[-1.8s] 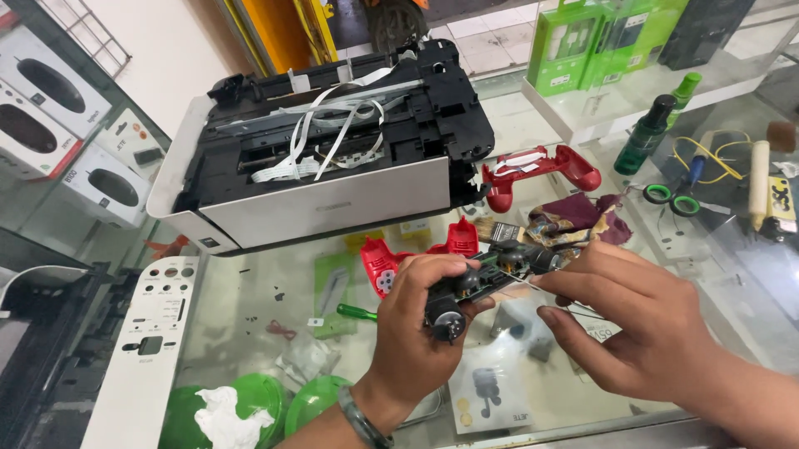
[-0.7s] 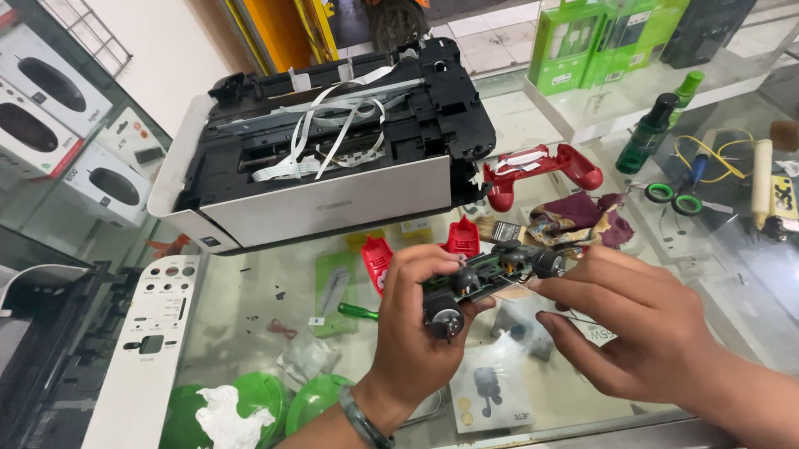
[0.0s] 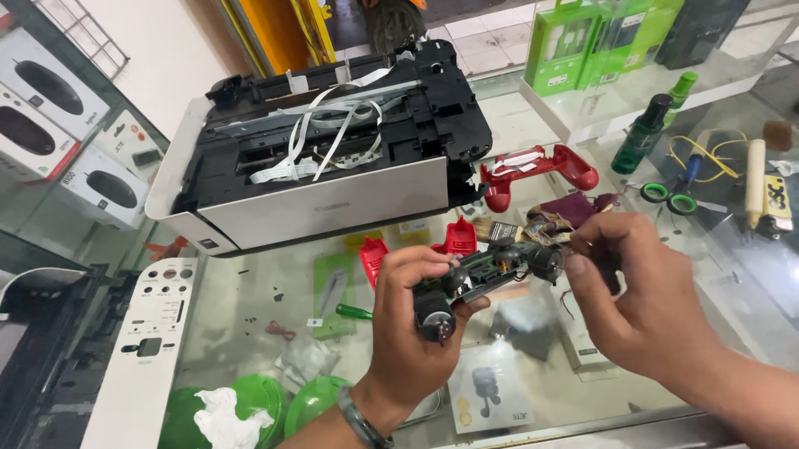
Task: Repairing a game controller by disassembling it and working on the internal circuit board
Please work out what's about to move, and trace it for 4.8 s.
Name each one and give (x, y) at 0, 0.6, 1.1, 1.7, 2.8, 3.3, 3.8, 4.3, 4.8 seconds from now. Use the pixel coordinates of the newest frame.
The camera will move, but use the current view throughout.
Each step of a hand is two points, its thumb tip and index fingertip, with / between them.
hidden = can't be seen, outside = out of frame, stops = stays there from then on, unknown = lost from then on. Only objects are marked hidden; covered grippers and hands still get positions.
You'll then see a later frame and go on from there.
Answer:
black game controller inner assembly with circuit board: (487, 276) (482, 275) (487, 276) (503, 279) (502, 278) (504, 281) (518, 273) (522, 249) (497, 284)
curved metal tweezers: (581, 253) (584, 274) (573, 276) (586, 252) hidden (588, 249) (582, 241) (578, 239) (561, 264)
left hand: (481, 297)/(442, 269) (477, 299)/(437, 274) (479, 301)/(436, 277) (500, 308)/(469, 283) (476, 302)/(464, 273) (483, 309)/(473, 283) (502, 330)/(500, 289) (458, 339)/(516, 277) (500, 305)/(481, 258)
right hand: (582, 259)/(592, 243) (573, 287)/(577, 266) (534, 299)/(517, 233) (534, 276)/(531, 244) (525, 298)/(534, 242) (525, 302)/(532, 238) (529, 294)/(529, 209) (531, 268)/(543, 220) (515, 298)/(523, 214)

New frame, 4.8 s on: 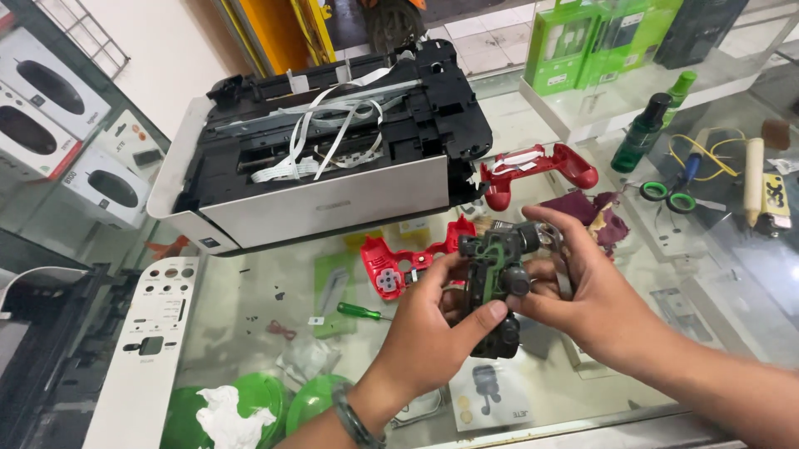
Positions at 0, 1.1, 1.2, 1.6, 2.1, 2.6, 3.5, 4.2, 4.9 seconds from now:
black game controller inner assembly with circuit board: (497, 284) (453, 276) (454, 276) (451, 277) (463, 288) (476, 286) (476, 318) stops
curved metal tweezers: (561, 264) (557, 248) (546, 259) (532, 280) (526, 264) (523, 284) (522, 303) (517, 302) (515, 299)
left hand: (499, 305)/(480, 259) (467, 280)/(471, 261) (466, 282)/(465, 262) (463, 284)/(459, 266) (476, 296)/(474, 280) (493, 307)/(482, 273) (463, 317)/(491, 282) (471, 321)/(494, 288) (472, 315)/(484, 293)
right hand: (514, 298)/(523, 215) (549, 265)/(550, 240) (533, 272)/(527, 242) (526, 293)/(520, 274) (526, 278)/(522, 263) (529, 295)/(526, 280) (534, 306)/(523, 290) (533, 308)/(528, 300) (529, 309)/(523, 300)

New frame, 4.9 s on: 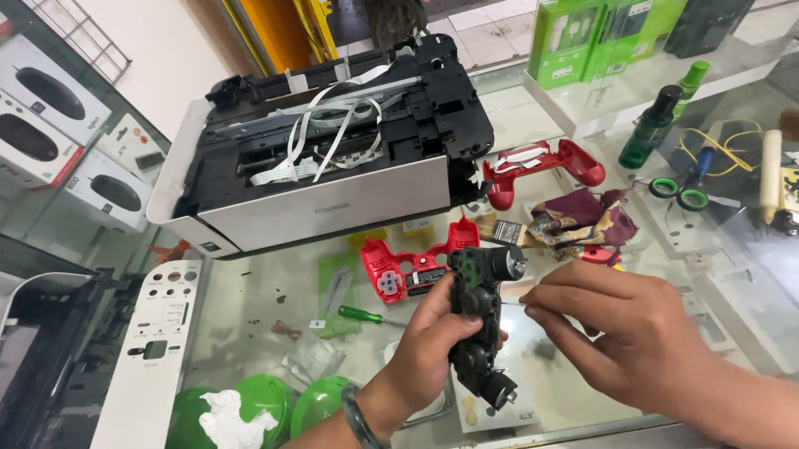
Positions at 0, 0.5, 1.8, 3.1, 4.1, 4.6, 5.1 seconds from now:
black game controller inner assembly with circuit board: (479, 322) (480, 317) (450, 298) (460, 304) (461, 305) stops
curved metal tweezers: (519, 303) (517, 297) (507, 327) (500, 341) (508, 345) (514, 322) (509, 324)
left hand: (476, 318)/(488, 295) (477, 311)/(486, 289) (444, 286)/(453, 281) (452, 300)/(463, 283) (453, 300)/(464, 285) (462, 306)/(473, 279) (464, 302)/(477, 284)
right hand: (534, 313)/(527, 304) (535, 306)/(529, 296) (517, 332)/(515, 328) (522, 345)/(515, 337) (523, 351)/(518, 337) (535, 330)/(526, 318) (532, 328)/(523, 321)

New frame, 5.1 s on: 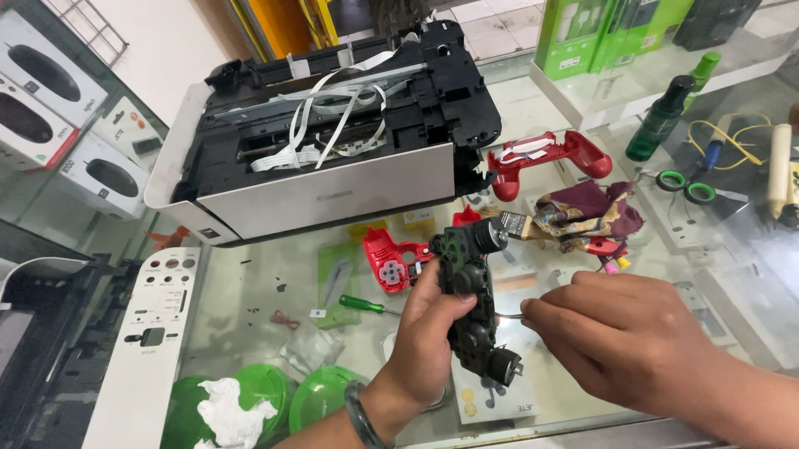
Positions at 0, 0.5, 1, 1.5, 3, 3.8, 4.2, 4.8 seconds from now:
black game controller inner assembly with circuit board: (471, 299) (472, 299) (471, 298) (474, 298) (466, 295) (469, 284) (478, 284) (470, 288)
curved metal tweezers: (516, 316) (516, 315) (515, 312) (518, 312) (518, 308) (527, 296) (526, 288) (573, 256)
left hand: (469, 293)/(481, 276) (473, 294)/(478, 279) (472, 292)/(481, 272) (473, 293)/(482, 274) (466, 288)/(475, 271) (464, 279)/(474, 253) (476, 280)/(481, 260) (460, 283)/(473, 264)
right hand: (539, 320)/(530, 313) (544, 318)/(531, 314) (538, 322)/(528, 312) (539, 321)/(532, 312) (539, 318)/(532, 306) (540, 307)/(536, 293) (533, 297)/(531, 283) (569, 270)/(567, 258)

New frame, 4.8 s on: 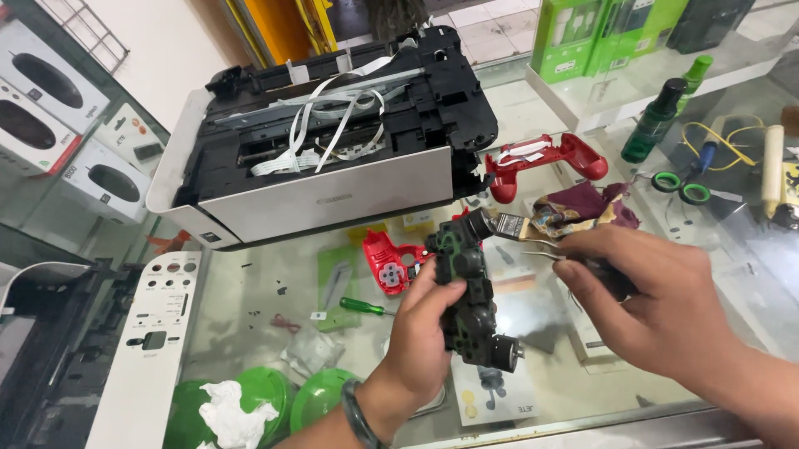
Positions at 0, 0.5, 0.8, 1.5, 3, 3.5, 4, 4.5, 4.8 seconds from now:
black game controller inner assembly with circuit board: (468, 289) (468, 296) (471, 300) (473, 299) (469, 296) (472, 297) (428, 265) (434, 267) (437, 276)
curved metal tweezers: (568, 256) (533, 302) (520, 305) (519, 309) (518, 303) (521, 307) (538, 258) (537, 283) (537, 283)
left hand: (459, 285)/(471, 266) (466, 288)/(474, 275) (473, 299)/(476, 279) (481, 299)/(480, 276) (482, 299)/(479, 276) (487, 301)/(478, 280) (441, 265)/(432, 243) (442, 269)/(438, 249) (449, 277)/(443, 259)
right hand: (564, 270)/(563, 258) (541, 315)/(530, 299) (540, 315)/(531, 304) (540, 318)/(528, 305) (533, 309)/(526, 298) (530, 313)/(535, 315) (527, 266)/(528, 251) (716, 103)/(713, 104) (747, 157)/(785, 155)

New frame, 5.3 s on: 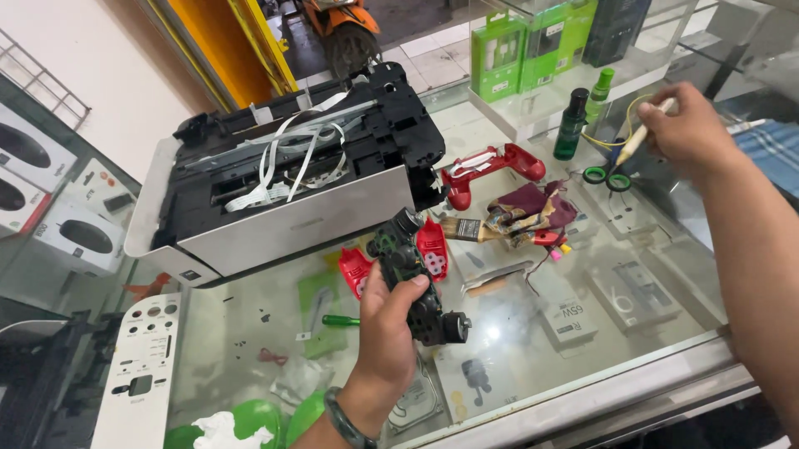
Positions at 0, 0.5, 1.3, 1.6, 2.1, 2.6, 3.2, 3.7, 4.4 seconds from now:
black game controller inner assembly with circuit board: (411, 278) (414, 281) (416, 283) (417, 282) (412, 285) (412, 283) (413, 279) (416, 283) (428, 289)
cream probe tool with yellow wire and blue probe: (642, 131) (637, 132) (659, 122) (625, 101) (600, 133) (605, 138) (644, 105) (553, 232) (494, 221)
left hand: (420, 278)/(417, 267) (425, 281)/(419, 270) (428, 285)/(424, 266) (429, 283)/(425, 270) (423, 287)/(416, 258) (420, 282)/(412, 261) (424, 280)/(416, 257) (426, 279)/(419, 269) (430, 285)/(430, 277)
right hand: (639, 105)/(650, 107) (615, 136)/(640, 147) (657, 95)/(671, 70) (651, 102)/(645, 85) (609, 138)/(606, 115) (610, 137)/(602, 123) (652, 115)/(660, 91) (523, 231)/(560, 195) (504, 234)/(485, 204)

